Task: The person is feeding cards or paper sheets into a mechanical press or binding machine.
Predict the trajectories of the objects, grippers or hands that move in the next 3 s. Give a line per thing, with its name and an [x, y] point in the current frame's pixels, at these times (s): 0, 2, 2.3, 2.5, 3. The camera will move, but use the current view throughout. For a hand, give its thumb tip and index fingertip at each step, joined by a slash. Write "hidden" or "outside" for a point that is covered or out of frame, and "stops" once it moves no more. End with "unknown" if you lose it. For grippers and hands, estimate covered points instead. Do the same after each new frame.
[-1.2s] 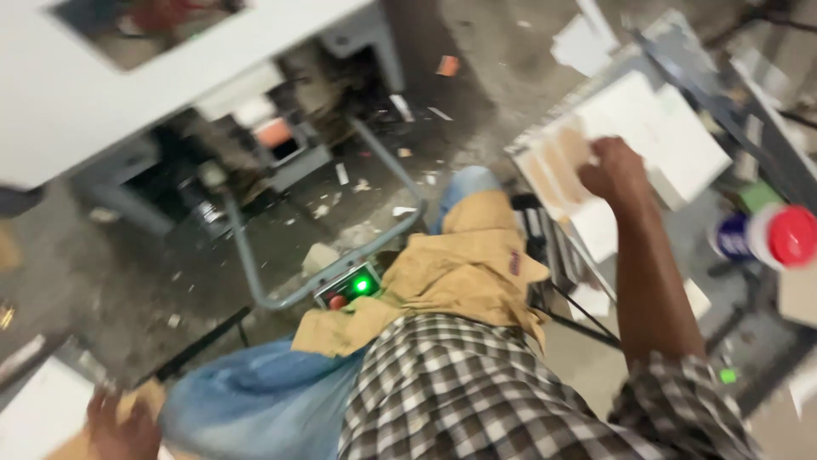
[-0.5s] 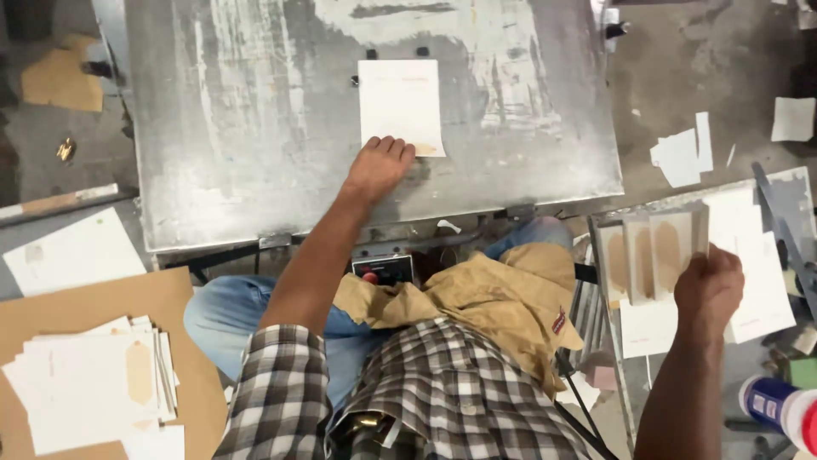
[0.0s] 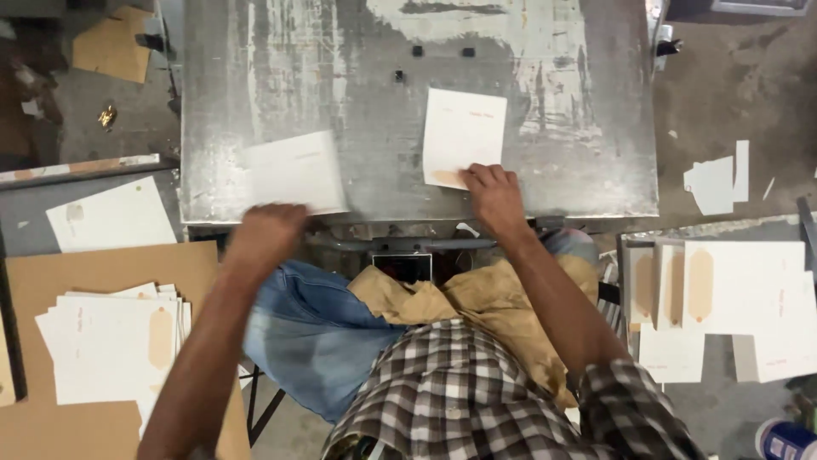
white card with tan patch: [294, 175] hidden hidden [157, 336] [157, 336]
white card with tan patch: [463, 138] hidden hidden hidden [472, 77]
white card with tan patch: [744, 287] [797, 310] [771, 296] [762, 297] [764, 291]
right hand: [480, 188]/[466, 171] [707, 306]/[734, 294] [704, 304]/[723, 289] [713, 311]/[719, 296] [739, 317]/[734, 301]

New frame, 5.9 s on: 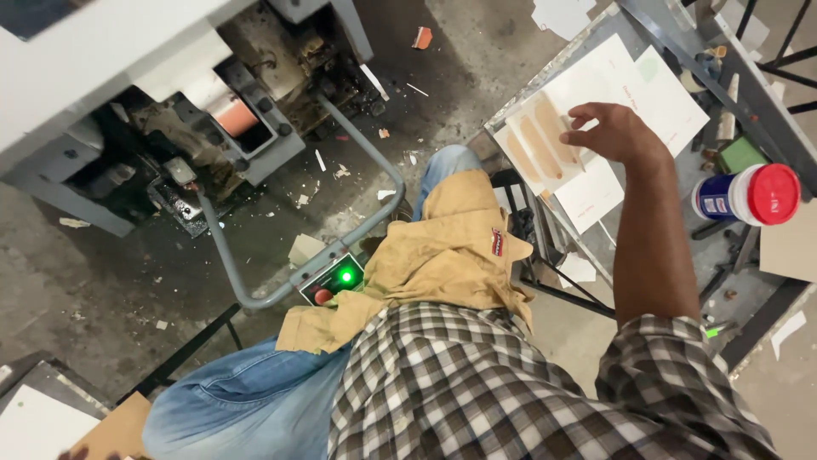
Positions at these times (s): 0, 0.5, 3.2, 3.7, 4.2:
white card with tan patch: [592, 96] [600, 98] hidden hidden [168, 81]
left hand: [82, 441]/[58, 427] [213, 142]/[197, 121] unknown
right hand: [565, 141]/[574, 116] [583, 134]/[577, 124] [547, 134]/[573, 105] [555, 132]/[569, 110] [579, 130]/[575, 122]

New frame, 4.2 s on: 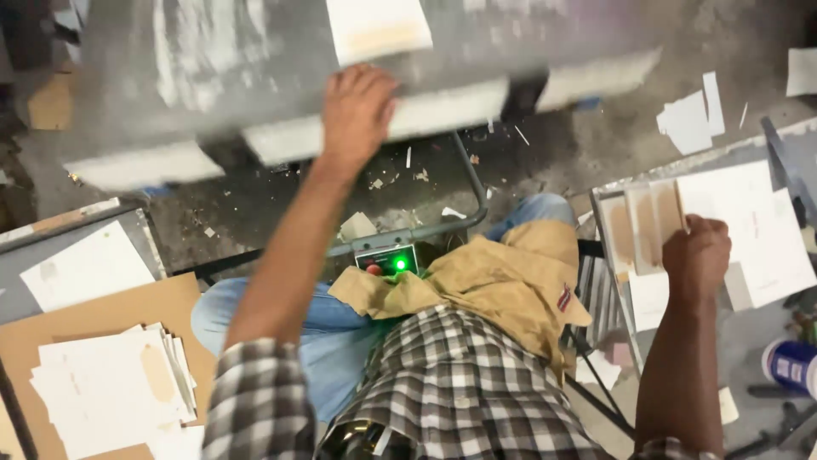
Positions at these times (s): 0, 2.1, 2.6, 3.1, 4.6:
white card with tan patch: [721, 207] hidden hidden hidden [88, 260]
white card with tan patch: hidden [754, 208] [745, 195] [732, 205] [373, 119]
right hand: [686, 234]/[685, 224] [546, 130]/[552, 123] [661, 226]/[693, 207] [678, 231]/[688, 213] [415, 166]/[397, 154]

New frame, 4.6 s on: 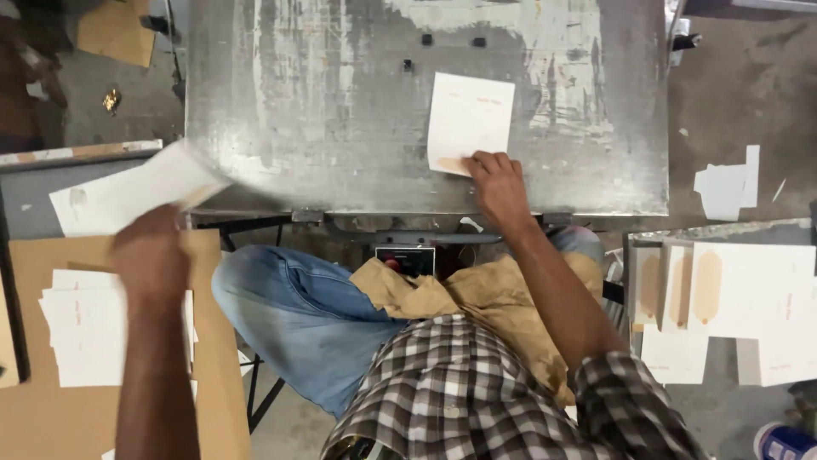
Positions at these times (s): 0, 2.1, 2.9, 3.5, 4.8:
white card with tan patch: [156, 192] hidden [167, 335] [167, 335] hidden
white card with tan patch: [470, 124] hidden [490, 99] [334, 145] hidden
white card with tan patch: [751, 290] [812, 303] [787, 297] [557, 149] hidden
left hand: [173, 236]/[181, 223] [201, 237]/[199, 217] [474, 164]/[477, 129] [299, 173]/[319, 163] unknown
right hand: [482, 177]/[466, 161] [717, 306]/[740, 297] [727, 308]/[728, 299] [565, 199]/[552, 180] [545, 107]/[557, 92]

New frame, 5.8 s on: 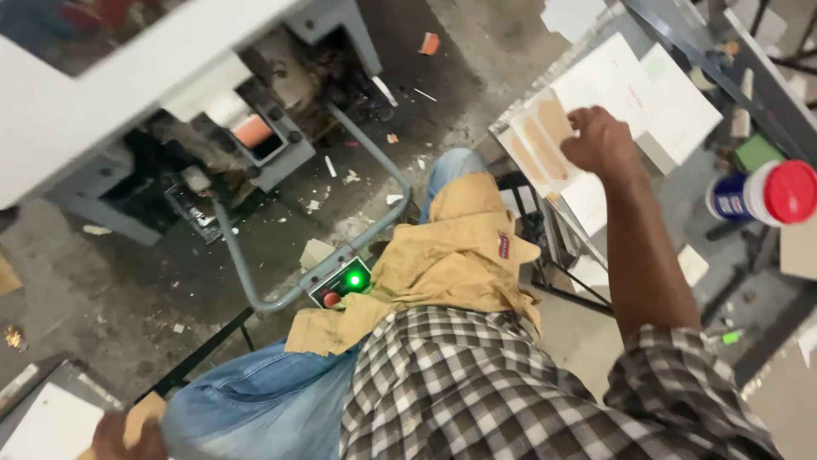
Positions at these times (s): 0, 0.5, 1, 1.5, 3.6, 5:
white card with tan patch: hidden [185, 101] [229, 165] outside hidden outside
white card with tan patch: [600, 92] [594, 92] [504, 50] [237, 167] hidden [21, 390]
white card with tan patch: hidden hidden hidden [539, 120] [590, 88] [249, 170]
right hand: [577, 140]/[574, 121] [580, 137]/[571, 127] [523, 102]/[517, 99] [299, 194]/[276, 190] [564, 134]/[573, 116] [322, 189]/[296, 188]

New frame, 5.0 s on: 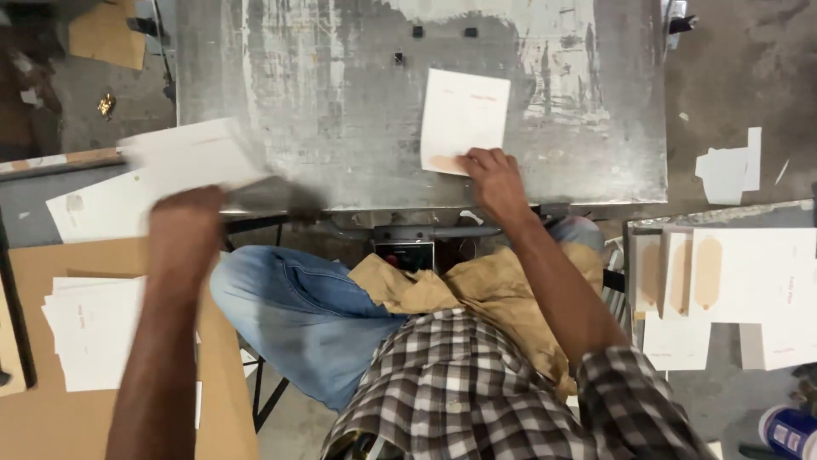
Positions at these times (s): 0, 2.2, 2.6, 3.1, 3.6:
white card with tan patch: [194, 160] hidden [112, 338] stops
white card with tan patch: [465, 121] hidden hidden [452, 88] [284, 115]
white card with tan patch: [753, 275] [790, 290] [771, 298] [773, 278] [521, 136]
right hand: [483, 175]/[463, 158] [713, 300]/[725, 287] [723, 306]/[719, 294] [724, 290]/[722, 277] [534, 190]/[518, 170]

